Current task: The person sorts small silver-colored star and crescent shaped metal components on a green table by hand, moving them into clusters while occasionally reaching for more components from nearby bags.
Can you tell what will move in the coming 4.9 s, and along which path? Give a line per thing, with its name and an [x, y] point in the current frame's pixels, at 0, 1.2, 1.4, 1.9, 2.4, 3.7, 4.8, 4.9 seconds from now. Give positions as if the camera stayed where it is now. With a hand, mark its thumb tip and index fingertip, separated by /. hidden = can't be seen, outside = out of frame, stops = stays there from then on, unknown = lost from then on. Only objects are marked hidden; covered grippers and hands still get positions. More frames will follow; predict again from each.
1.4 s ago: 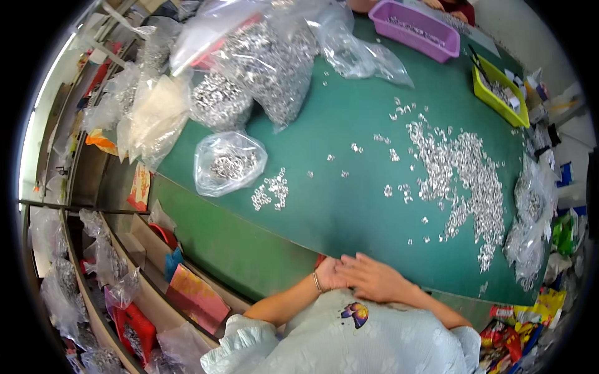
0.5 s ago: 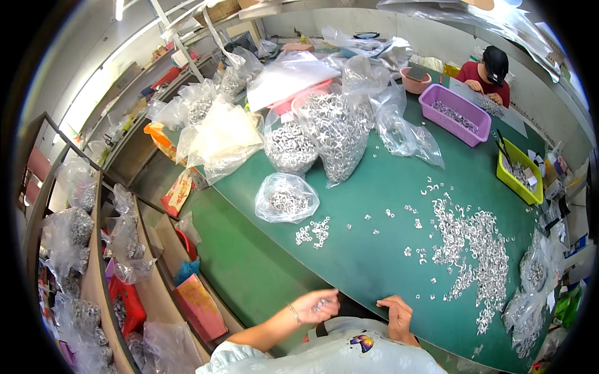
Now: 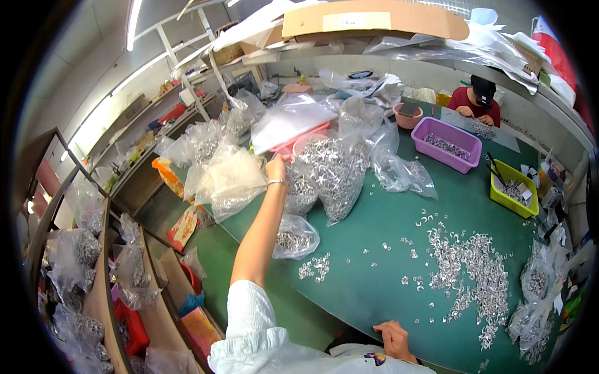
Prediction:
left hand: [277, 152]/[287, 153] [449, 260]/[457, 240] [397, 228]/[387, 180] outside [449, 293]/[458, 276] [396, 315]/[415, 304] [414, 333]/[434, 318] [406, 325]/[425, 312]
right hand: [383, 329]/[377, 329] [435, 284]/[457, 274] [427, 284]/[447, 270] [453, 302]/[465, 289] [447, 294]/[463, 279] [426, 322]/[435, 303] [424, 345]/[440, 321] [418, 355]/[432, 331]

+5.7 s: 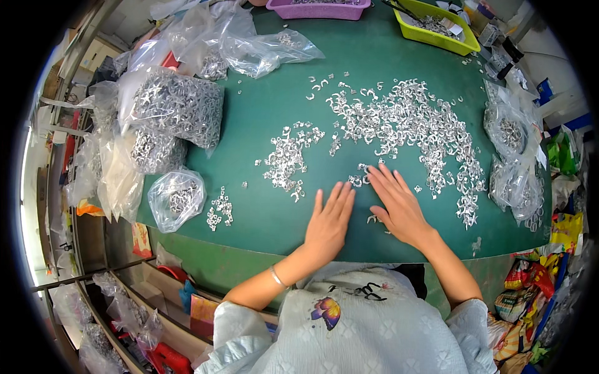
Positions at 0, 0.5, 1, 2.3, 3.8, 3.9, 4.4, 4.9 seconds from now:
left hand: [337, 220]/[351, 189] [327, 211]/[337, 181] [340, 235]/[352, 207] [356, 241]/[365, 228] [354, 202]/[371, 176] [350, 223]/[368, 199] [393, 171]/[400, 159] [377, 186]/[387, 175]
right hand: [371, 214]/[372, 181] [374, 239]/[371, 208] [376, 247]/[369, 220] [404, 220]/[402, 193] [398, 195]/[415, 171] [398, 194]/[416, 171] [400, 210]/[407, 186] [403, 186]/[407, 166]

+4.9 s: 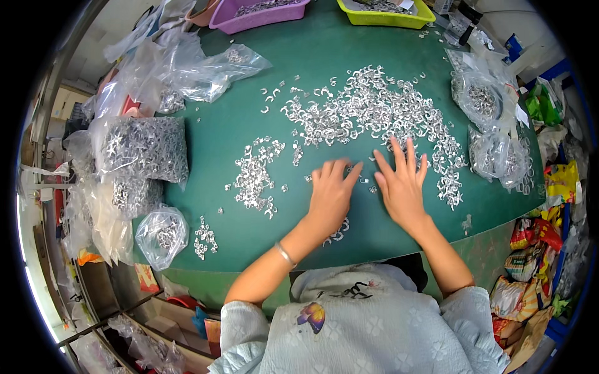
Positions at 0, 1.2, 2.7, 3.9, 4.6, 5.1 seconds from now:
left hand: [349, 184]/[357, 171] [302, 192]/[311, 165] [319, 212]/[329, 184] [319, 247]/[328, 219] [312, 161]/[313, 135] [306, 214]/[317, 187]
right hand: [377, 179]/[376, 157] [335, 159]/[332, 130] [350, 197]/[351, 166] [347, 238]/[338, 206] [339, 150]/[338, 125] [347, 199]/[336, 173]

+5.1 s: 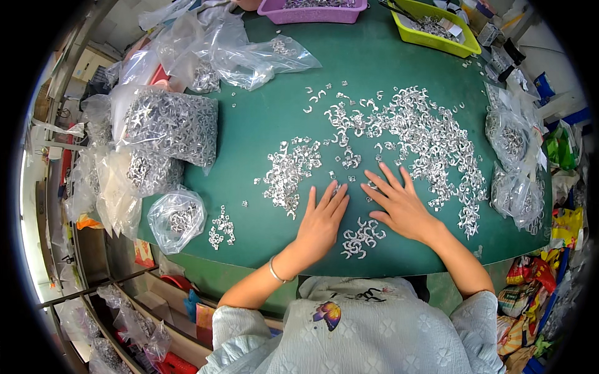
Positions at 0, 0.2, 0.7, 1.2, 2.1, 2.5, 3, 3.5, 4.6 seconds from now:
left hand: [330, 220]/[346, 196] [331, 228]/[351, 205] [335, 242]/[357, 222] [357, 215]/[382, 194] [354, 222]/[368, 207] [348, 224]/[363, 205] [371, 206]/[387, 189] [313, 196]/[319, 175] [331, 212]/[342, 190]
right hand: [374, 212]/[367, 186] [385, 206]/[380, 185] [390, 239]/[395, 205] [380, 257]/[381, 226] [384, 215]/[376, 200] [380, 227]/[372, 213] [383, 241]/[380, 213] [368, 192]/[368, 164] [373, 214]/[371, 191]

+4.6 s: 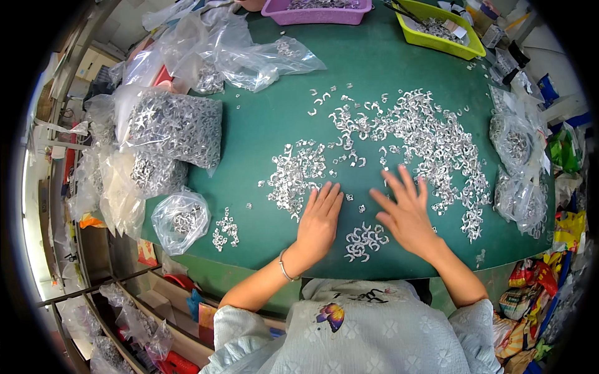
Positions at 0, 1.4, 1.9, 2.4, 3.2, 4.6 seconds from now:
cluster of silver crescent pieces: [365, 241] [365, 241] [365, 241] [365, 241] [357, 245] [353, 271]
left hand: [334, 215]/[346, 193] [343, 231]/[362, 207] [330, 236]/[347, 208] [315, 227]/[325, 192] [338, 261]/[348, 244] [359, 251]/[368, 259]
right hand: [377, 217]/[375, 193] [405, 199]/[406, 178] [369, 227]/[367, 199] [373, 235]/[371, 204] [367, 262]/[362, 225] [366, 297]/[356, 281]

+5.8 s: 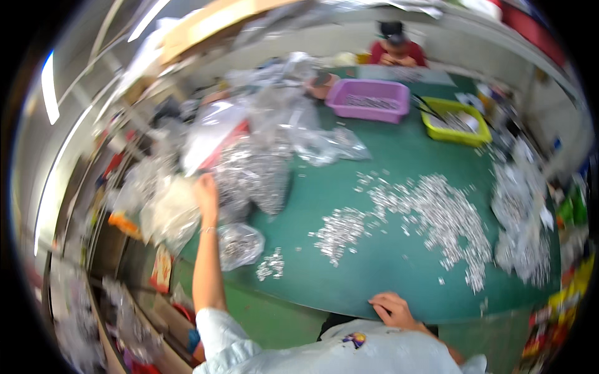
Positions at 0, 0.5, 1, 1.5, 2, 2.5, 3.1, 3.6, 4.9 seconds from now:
large pile of mixed silver components: [440, 210] [450, 216] [451, 223] [448, 219] [450, 219] [453, 210] [453, 210] [456, 213] [451, 230]
silver star pieces: hidden hidden hidden hidden hidden [407, 211] [415, 246] [397, 223] [405, 228]
left hand: [214, 172]/[216, 175] [406, 208]/[406, 188] [371, 247]/[383, 229] [389, 279]/[404, 267] [418, 218]/[421, 208] [415, 212]/[417, 204] [420, 231]/[427, 242] [398, 220]/[405, 214] [411, 236]/[410, 230]
right hand: [378, 305]/[375, 300] [429, 205]/[444, 195] [385, 267]/[391, 241] [421, 213]/[422, 203] [438, 222]/[442, 214] [448, 226]/[449, 220] [431, 230]/[432, 224] [424, 245]/[421, 232] [429, 215]/[429, 206]

